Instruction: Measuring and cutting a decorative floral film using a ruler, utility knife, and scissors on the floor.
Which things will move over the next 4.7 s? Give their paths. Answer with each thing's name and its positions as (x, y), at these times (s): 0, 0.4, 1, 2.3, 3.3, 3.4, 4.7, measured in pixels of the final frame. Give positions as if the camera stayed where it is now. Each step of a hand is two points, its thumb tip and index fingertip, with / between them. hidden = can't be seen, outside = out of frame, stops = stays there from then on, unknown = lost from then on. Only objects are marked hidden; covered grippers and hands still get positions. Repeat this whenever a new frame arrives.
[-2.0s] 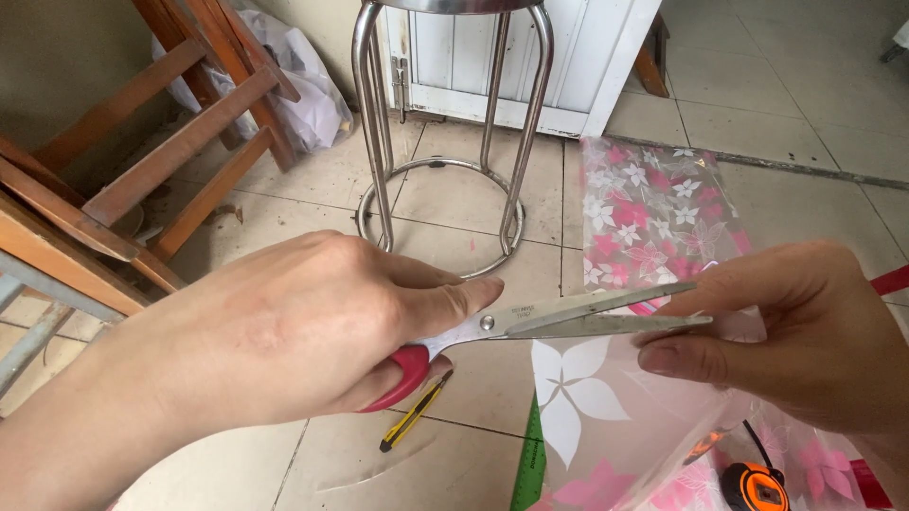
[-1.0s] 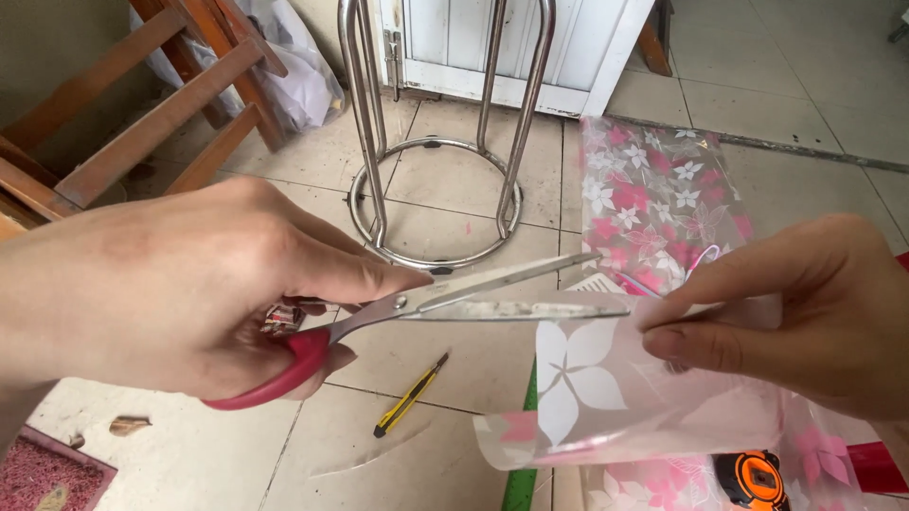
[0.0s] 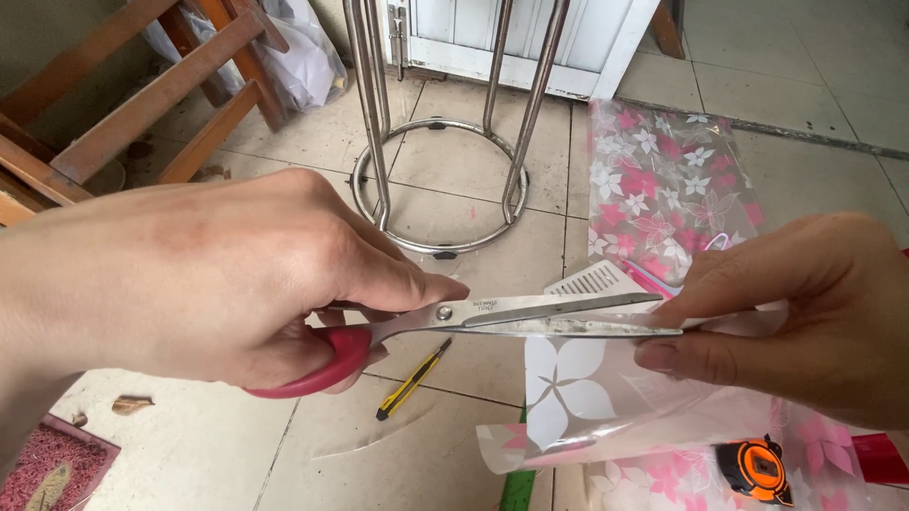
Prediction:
red-handled scissors: (445, 312) (446, 315) (450, 314) (451, 311) (454, 317) (456, 318) (465, 318)
left hand: (353, 333)/(447, 314) (340, 342)/(457, 312) (343, 341)/(431, 331) (351, 334)/(439, 337) (335, 335)/(462, 320) (337, 337)/(458, 323) (334, 339)/(404, 356)

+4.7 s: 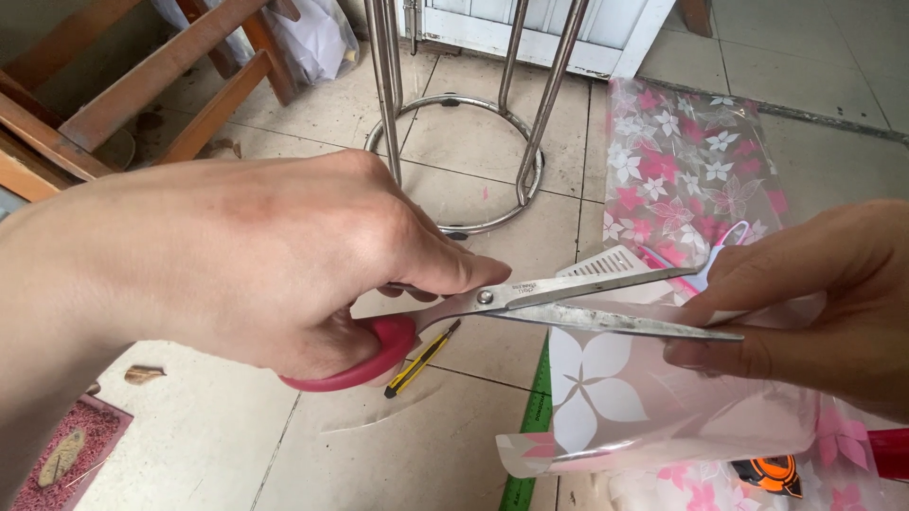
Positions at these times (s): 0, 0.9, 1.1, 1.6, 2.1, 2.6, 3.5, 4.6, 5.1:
left hand: (349, 313)/(421, 334) (366, 309)/(433, 334) (353, 309)/(464, 329) (350, 310)/(416, 333) (364, 303)/(450, 324) (359, 327)/(374, 312) (353, 332)/(360, 333) (370, 317)/(475, 309) (377, 328)/(456, 333)
right hand: (668, 354)/(657, 331) (668, 352)/(664, 334) (663, 353)/(665, 335) (660, 346)/(664, 339) (662, 347)/(661, 331) (660, 347)/(650, 322) (690, 366)/(659, 328) (682, 355)/(659, 325) (675, 349)/(671, 341)

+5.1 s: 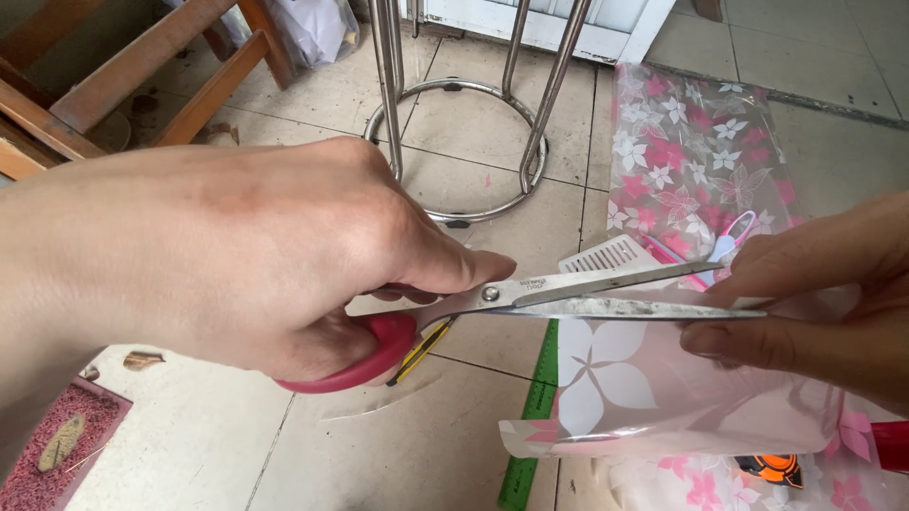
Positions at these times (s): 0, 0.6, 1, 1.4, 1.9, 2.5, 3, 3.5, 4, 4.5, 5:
red-handled scissors: (490, 294) (502, 290) (501, 284) (510, 278) (497, 249) (497, 240) (483, 245) (339, 280) (351, 325) (365, 324) (372, 311)
small piece of floral film: (687, 378) (682, 376) (682, 373) (680, 368) (690, 338) (697, 332) (702, 340) (687, 334) (635, 308) (560, 340) (606, 356)
left hand: (381, 317)/(462, 323) (390, 315)/(423, 321) (380, 310)/(374, 296) (391, 317)/(430, 298) (357, 281)/(482, 264) (380, 264)/(378, 251) (374, 274)/(376, 272) (327, 316)/(331, 294) (320, 361)/(348, 312) (319, 381)/(343, 362) outside/(525, 505)
right hand: (689, 341)/(685, 333) (683, 340)/(681, 333) (678, 334)/(673, 318) (672, 326)/(663, 306) (719, 270)/(694, 252) (718, 271)/(697, 257) (724, 273)/(703, 257) (716, 268)/(695, 260) (634, 236)/(632, 253) (528, 345)/(539, 324) (619, 378)/(633, 346)

